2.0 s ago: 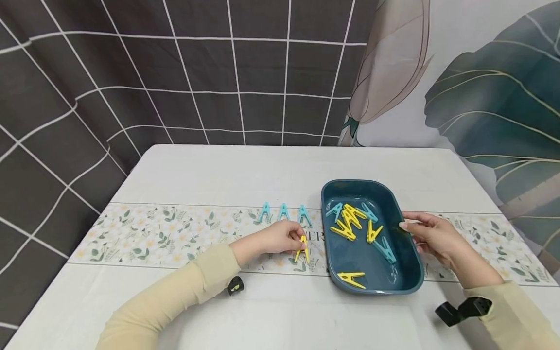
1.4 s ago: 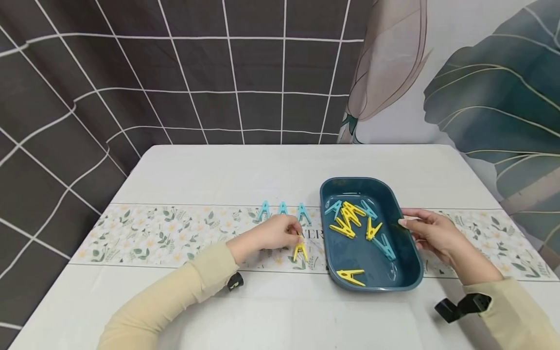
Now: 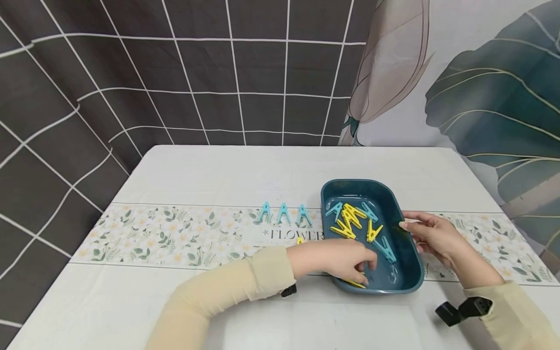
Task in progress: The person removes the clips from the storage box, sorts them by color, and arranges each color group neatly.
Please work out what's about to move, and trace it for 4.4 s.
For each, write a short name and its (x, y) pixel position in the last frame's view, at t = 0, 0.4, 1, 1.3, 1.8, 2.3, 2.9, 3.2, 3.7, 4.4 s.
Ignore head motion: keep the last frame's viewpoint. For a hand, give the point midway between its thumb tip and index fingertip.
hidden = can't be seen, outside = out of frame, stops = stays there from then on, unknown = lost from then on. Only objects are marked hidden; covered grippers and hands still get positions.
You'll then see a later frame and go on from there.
yellow clothespin: (357, 284) (359, 280) (364, 276) (364, 275) (357, 263) (347, 252) (321, 238) (304, 233) (283, 236) (277, 249)
left hand: (374, 281) (366, 281) (372, 282) (375, 284) (366, 273) (360, 254) (332, 233) (313, 226) (292, 229) (286, 242)

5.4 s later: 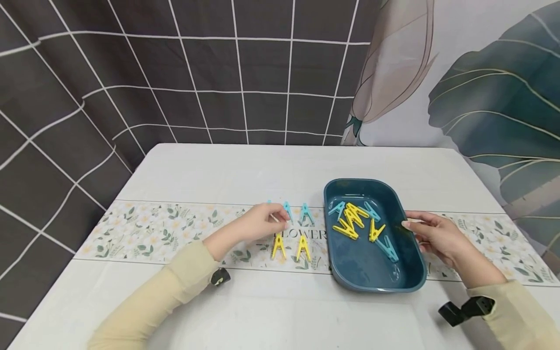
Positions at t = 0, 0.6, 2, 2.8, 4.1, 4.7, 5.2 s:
yellow clothespin: (346, 229) (346, 229) (352, 233) (348, 236) (355, 215) (339, 210) (318, 212)
left hand: (292, 225) (332, 221) (356, 236) (354, 234) (358, 206) (343, 203) (326, 204)

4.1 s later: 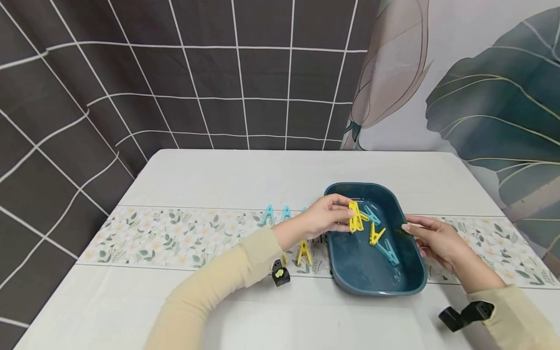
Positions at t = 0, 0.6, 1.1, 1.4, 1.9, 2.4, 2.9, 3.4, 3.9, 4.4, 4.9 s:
yellow clothespin: (355, 217) (339, 212) (319, 214) (304, 217) (276, 225) (264, 239) (260, 246) stops
left hand: (358, 209) (344, 205) (326, 207) (311, 210) (283, 219) (272, 233) (269, 240) (266, 242) (266, 242) (287, 215) (332, 225)

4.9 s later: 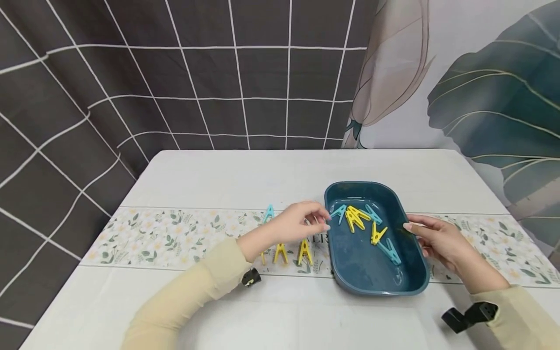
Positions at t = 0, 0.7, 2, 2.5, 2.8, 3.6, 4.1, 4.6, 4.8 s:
light blue clothespin: (390, 253) (390, 253) (395, 260) (394, 264) (391, 268) (403, 264) (402, 255) (392, 249) (387, 247)
left hand: (333, 225) (380, 255) (402, 261) (399, 263) (398, 269) (412, 267) (411, 253) (398, 240) (393, 239)

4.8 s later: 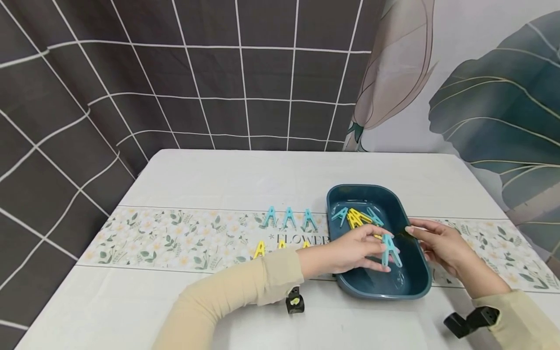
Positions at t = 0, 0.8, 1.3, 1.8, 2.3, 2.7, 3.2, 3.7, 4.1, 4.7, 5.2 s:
light blue clothespin: (390, 250) (359, 239) (325, 229) (284, 222) (257, 226) (248, 225) (249, 215) stops
left hand: (396, 242) (364, 233) (330, 221) (289, 216) (261, 217) (254, 216) (255, 205) (254, 207) (252, 206) (259, 199) (273, 200)

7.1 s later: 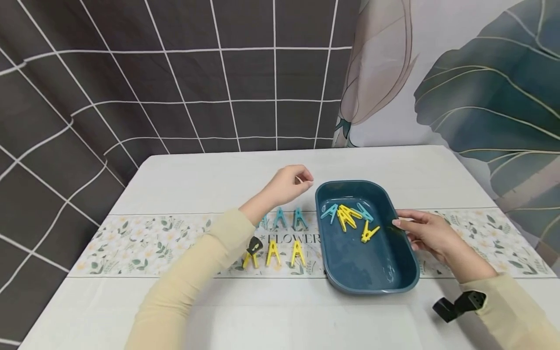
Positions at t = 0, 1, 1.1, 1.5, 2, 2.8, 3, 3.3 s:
left hand: (316, 183) (370, 231) (373, 234) (380, 242) (379, 246) (381, 241) stops

